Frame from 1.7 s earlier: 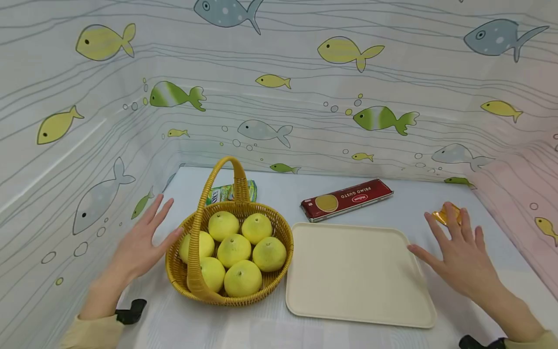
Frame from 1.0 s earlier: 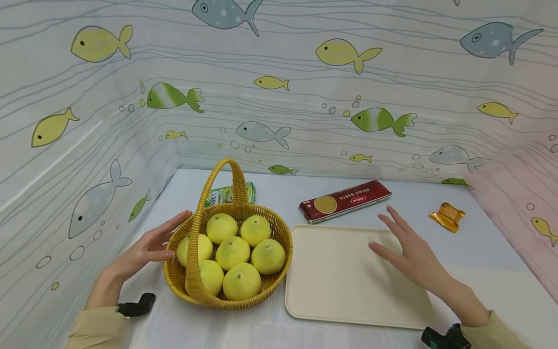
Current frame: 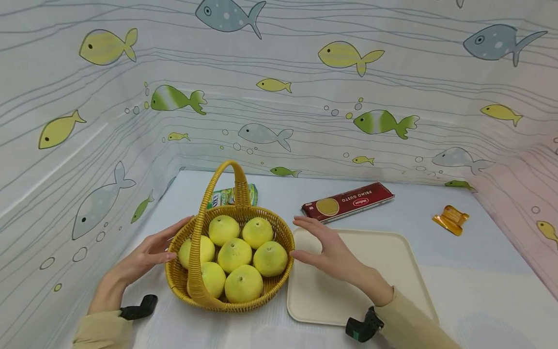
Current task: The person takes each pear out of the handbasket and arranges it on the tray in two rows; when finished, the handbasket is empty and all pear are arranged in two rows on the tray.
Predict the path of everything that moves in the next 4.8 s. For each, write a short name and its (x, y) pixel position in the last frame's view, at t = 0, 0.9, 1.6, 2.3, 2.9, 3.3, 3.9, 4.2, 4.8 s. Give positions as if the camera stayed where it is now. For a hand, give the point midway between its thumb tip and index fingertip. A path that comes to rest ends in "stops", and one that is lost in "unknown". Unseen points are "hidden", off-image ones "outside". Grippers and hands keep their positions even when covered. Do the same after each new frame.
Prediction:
yellow-green pear: (270, 259) (270, 259) (270, 259) (270, 259) (272, 255) (275, 248) (291, 232) (298, 227) (306, 224)
right hand: (287, 239) (264, 255) (262, 258) (261, 258) (264, 253) (268, 248) (285, 234) (292, 227) (300, 223)

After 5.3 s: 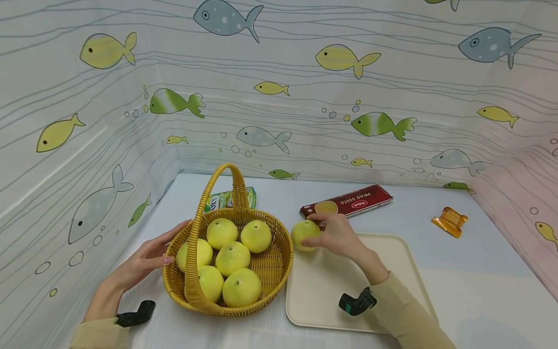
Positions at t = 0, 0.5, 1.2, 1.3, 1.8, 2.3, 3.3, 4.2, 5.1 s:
right hand: (299, 232) (299, 232) (299, 232) (299, 232) (299, 233) (300, 230) (255, 227) (249, 234) (250, 235)

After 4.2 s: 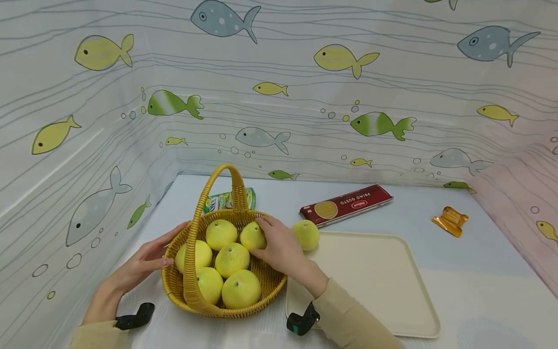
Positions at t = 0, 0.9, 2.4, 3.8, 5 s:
yellow-green pear: (255, 237) (255, 236) (272, 223) (325, 223) (336, 234)
right hand: (248, 235) (249, 236) (265, 224) (319, 225) (332, 233)

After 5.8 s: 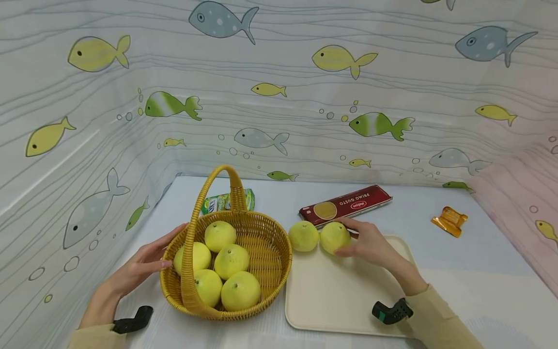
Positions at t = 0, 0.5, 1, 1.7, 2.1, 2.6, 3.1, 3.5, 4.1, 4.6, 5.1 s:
right hand: (330, 237) (330, 238) (329, 237) (333, 227) (319, 223) (263, 247) (238, 263) (236, 282) (234, 293) (233, 292) (234, 288)

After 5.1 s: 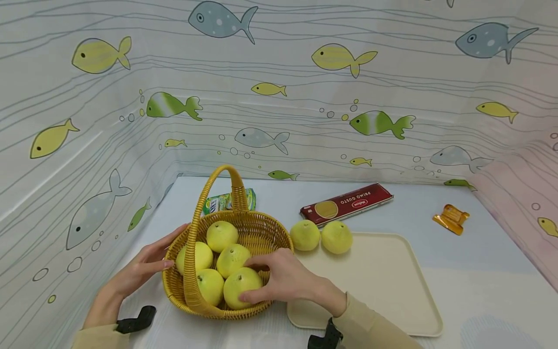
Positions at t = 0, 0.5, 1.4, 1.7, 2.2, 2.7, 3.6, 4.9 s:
yellow-green pear: (243, 288) (245, 284) (265, 258) (272, 251) (287, 238) (299, 231) (344, 222) (369, 236)
right hand: (236, 288) (238, 282) (258, 256) (266, 249) (283, 235) (296, 226) (343, 216) (367, 230)

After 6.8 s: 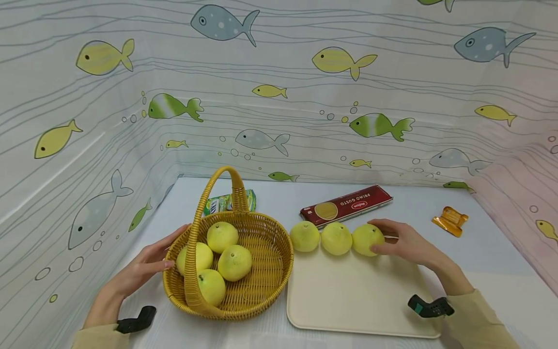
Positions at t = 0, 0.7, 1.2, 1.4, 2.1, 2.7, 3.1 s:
right hand: (365, 236) (369, 229) (372, 222) (362, 218) (276, 233) (237, 245) (232, 251)

